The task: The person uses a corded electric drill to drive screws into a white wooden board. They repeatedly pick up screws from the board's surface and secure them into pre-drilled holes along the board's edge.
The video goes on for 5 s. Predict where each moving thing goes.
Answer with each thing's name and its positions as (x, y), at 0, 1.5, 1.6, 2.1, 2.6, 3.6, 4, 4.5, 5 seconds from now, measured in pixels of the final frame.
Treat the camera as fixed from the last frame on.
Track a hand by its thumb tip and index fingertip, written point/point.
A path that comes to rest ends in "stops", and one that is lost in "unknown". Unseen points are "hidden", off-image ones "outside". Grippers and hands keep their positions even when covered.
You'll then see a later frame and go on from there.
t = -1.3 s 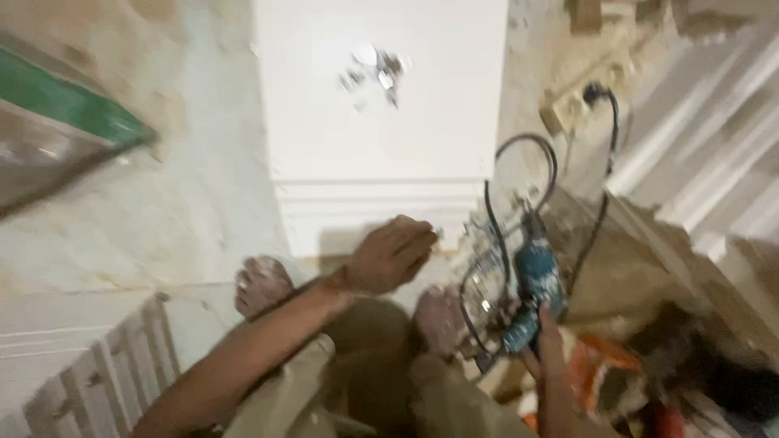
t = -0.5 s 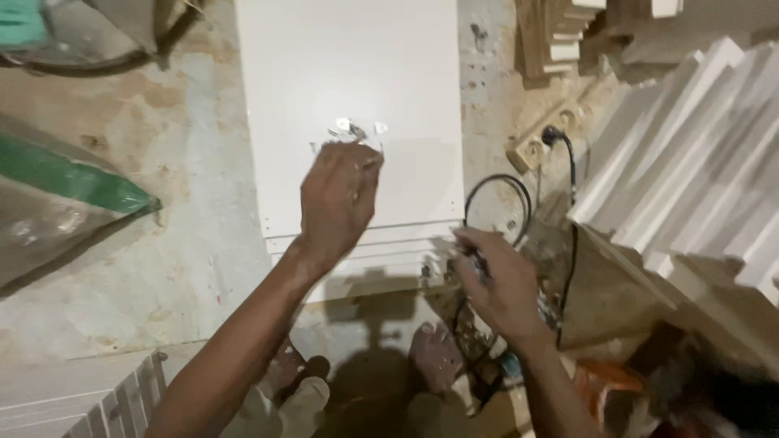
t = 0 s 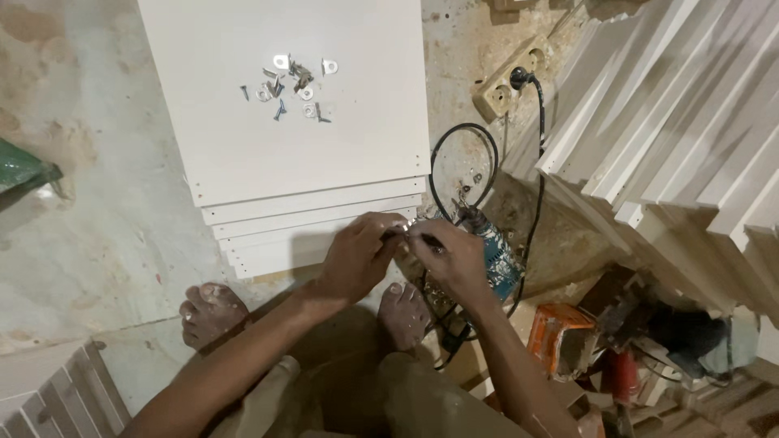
teal corded electric drill: (494, 260) (494, 260) (494, 260) (494, 260) (494, 260) (517, 254) (498, 251) (493, 269) (444, 262)
small metal angle bracket: (400, 227) (387, 219) (389, 219) (391, 217) (391, 217) (392, 219) (390, 219) stops
small metal screw: (324, 119) (350, 128) hidden hidden hidden (452, 199) (448, 192) (397, 224) (392, 220)
left hand: (402, 235)/(403, 228) (390, 232)/(382, 230) (390, 232)/(382, 227) (394, 230)/(389, 223) (391, 228)/(389, 220) (387, 227)/(387, 224) (391, 232)/(386, 223) (384, 230)/(386, 221) (378, 229)/(384, 224)
right hand: (414, 239)/(411, 228) (353, 135)/(358, 128) (408, 146)/(420, 140) (480, 196)/(483, 191) (454, 194)/(455, 190) (498, 275)/(515, 283) (493, 280)/(497, 272) (562, 323)/(586, 265) (527, 318)/(548, 254)

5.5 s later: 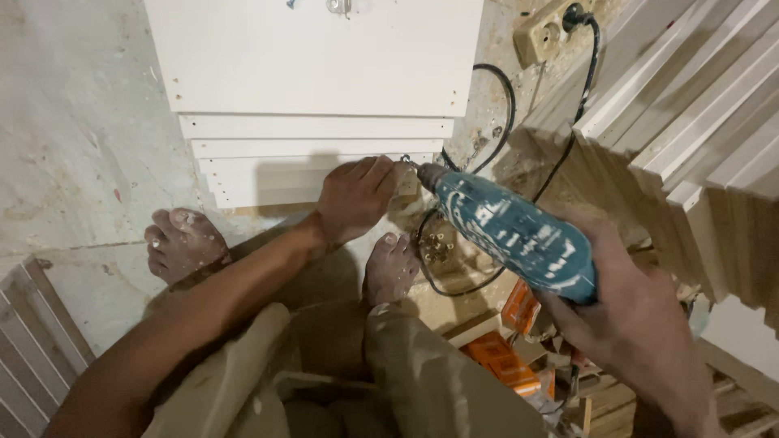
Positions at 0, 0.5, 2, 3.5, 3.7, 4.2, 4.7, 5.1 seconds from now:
teal corded electric drill: (511, 234) (490, 232) (524, 238) (538, 220) stops
left hand: (387, 180)/(397, 166) (391, 178)/(399, 167) (409, 174)/(394, 167) (411, 163)/(416, 150) (412, 159)/(407, 157) (408, 163)/(411, 148) stops
right hand: (542, 293)/(551, 215) (522, 282)/(542, 195) (519, 259)/(505, 259) (429, 166)/(426, 154) (425, 154)/(420, 148) (474, 142)/(471, 131) (493, 125)/(495, 123) (493, 148)/(490, 137)

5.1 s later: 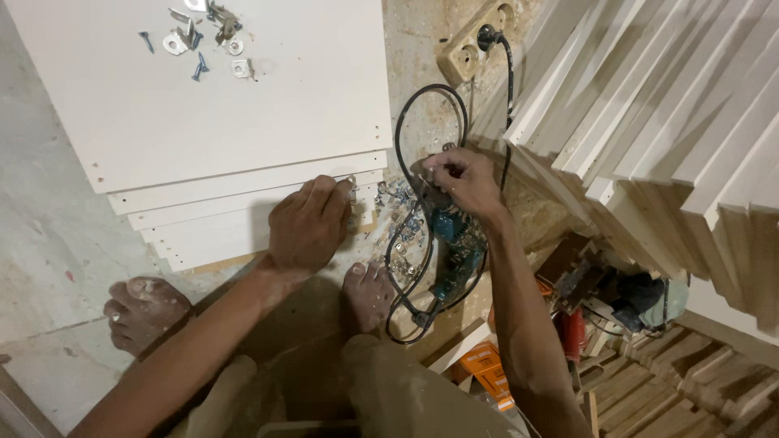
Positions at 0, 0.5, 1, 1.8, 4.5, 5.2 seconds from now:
teal corded electric drill: (456, 241) (456, 241) (456, 241) (484, 242) (416, 267) (456, 235)
small metal angle bracket: (351, 183) (350, 182) (348, 183) (341, 182) (346, 196) (340, 199)
left hand: (346, 195)/(347, 186) (345, 195)/(347, 185) (346, 194)/(344, 186) (344, 199)/(342, 187) (344, 191)/(344, 194) (311, 158)/(308, 138)
right hand: (432, 170)/(428, 161) (415, 174)/(415, 166) (462, 197)/(474, 192) (489, 274)/(486, 261) (477, 306)/(437, 209) (455, 267)/(446, 263)

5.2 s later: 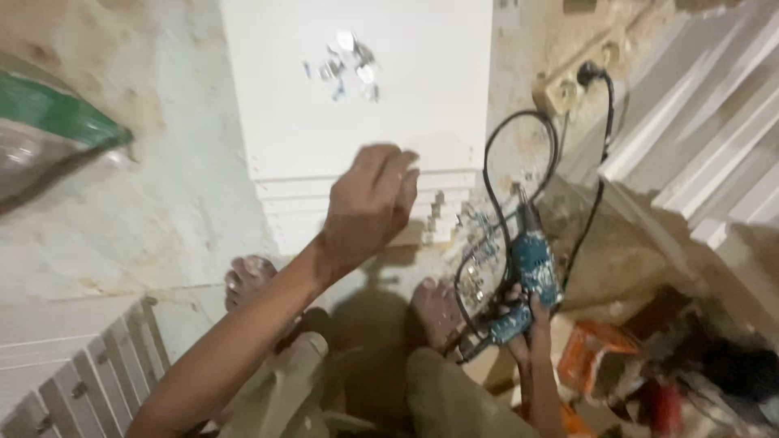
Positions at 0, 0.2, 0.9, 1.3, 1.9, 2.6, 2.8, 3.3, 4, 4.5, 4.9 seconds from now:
small metal angle bracket: (370, 91) (389, 120) (446, 207) (447, 186) (454, 186) (453, 185) (452, 185) stops
left hand: (414, 172)/(414, 155) (391, 100)/(380, 92) (452, 216)/(443, 213) (442, 190)/(435, 193) (451, 193)/(441, 193) (448, 192)/(441, 192) (445, 192)/(442, 190) (442, 194)/(443, 191) (445, 191)/(443, 190) (446, 193)/(440, 190) (439, 195)/(431, 194)
right hand: (530, 299)/(520, 294) (528, 291)/(525, 296) (461, 214)/(455, 201) (455, 195)/(454, 189) (533, 192)/(531, 182) (520, 197)/(523, 187) (524, 197)/(525, 189) (514, 196)/(515, 186) (501, 203)/(503, 198) (546, 223)/(560, 217) (509, 277)/(541, 279)

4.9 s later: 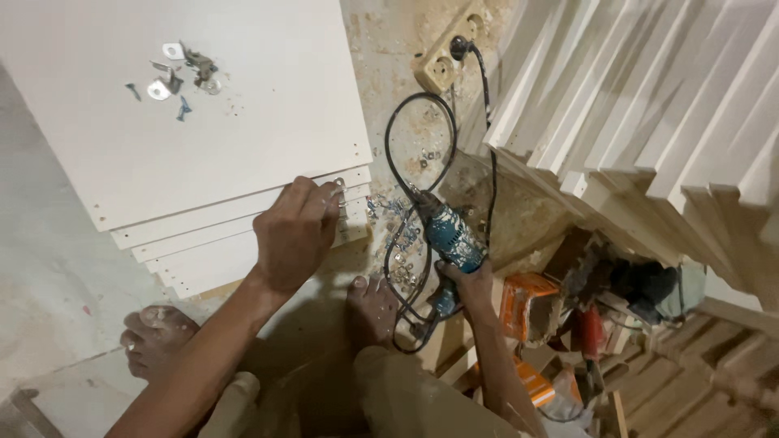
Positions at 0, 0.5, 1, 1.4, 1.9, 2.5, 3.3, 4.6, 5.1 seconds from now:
teal corded electric drill: (453, 238) (512, 234) (462, 233) (455, 230) (427, 214) (419, 213) (412, 253) (448, 259) (452, 254)
small metal screw: (408, 175) (408, 171) (335, 187) (334, 189) hidden hidden hidden hidden hidden
left hand: (337, 197)/(330, 198) (330, 192)/(337, 193) (321, 200)/(333, 199) (325, 201)/(332, 198) (330, 193)/(334, 190) (318, 199)/(334, 190) (338, 190)/(335, 189) (204, 94)/(201, 93) (342, 182)/(340, 190)
right hand: (434, 257)/(465, 251) (524, 283)/(535, 249) (523, 283)/(531, 193) (514, 280)/(517, 190) (497, 269)/(472, 159) (476, 256)/(446, 152) (460, 297)/(424, 195) (447, 243)/(453, 229) (364, 196)/(355, 185)

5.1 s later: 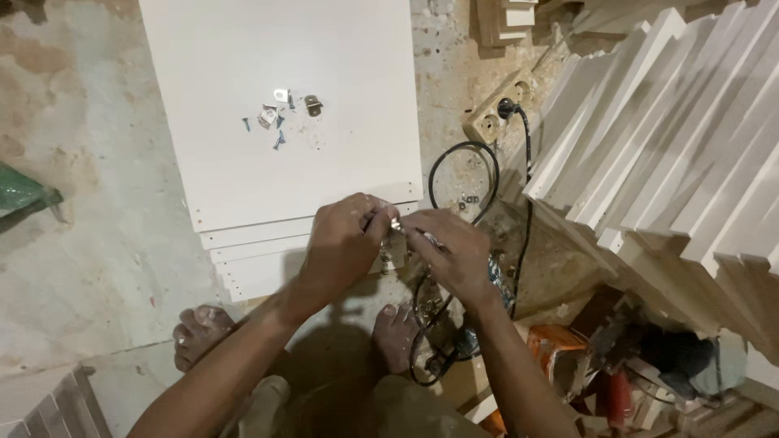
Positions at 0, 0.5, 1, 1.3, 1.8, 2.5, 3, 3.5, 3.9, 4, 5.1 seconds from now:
teal corded electric drill: (497, 287) (497, 287) (497, 287) (497, 287) (497, 287) (497, 287) (497, 287) (481, 284) (554, 286) (568, 286) (475, 207)
small metal angle bracket: (394, 224) (388, 202) hidden hidden hidden (394, 198) stops
small metal screw: hidden hidden hidden hidden (460, 170) hidden hidden hidden (427, 215) (411, 212) hidden
left hand: (392, 213)/(389, 220) (385, 206)/(380, 208) (388, 216)/(386, 203) (388, 218)/(387, 208) (387, 200)/(377, 213) (387, 202)/(391, 204) (383, 206)/(388, 204) (383, 208)/(384, 207) (379, 205)/(383, 197) stops
right hand: (410, 227)/(404, 217) (403, 204)/(395, 198) (344, 133)/(339, 118) (296, 101)/(300, 94) (460, 170)/(462, 162) (456, 216)/(457, 213) (498, 257)/(511, 253) (479, 302)/(488, 295) (556, 330)/(581, 287) (571, 329)/(599, 277) (521, 263)/(523, 180)

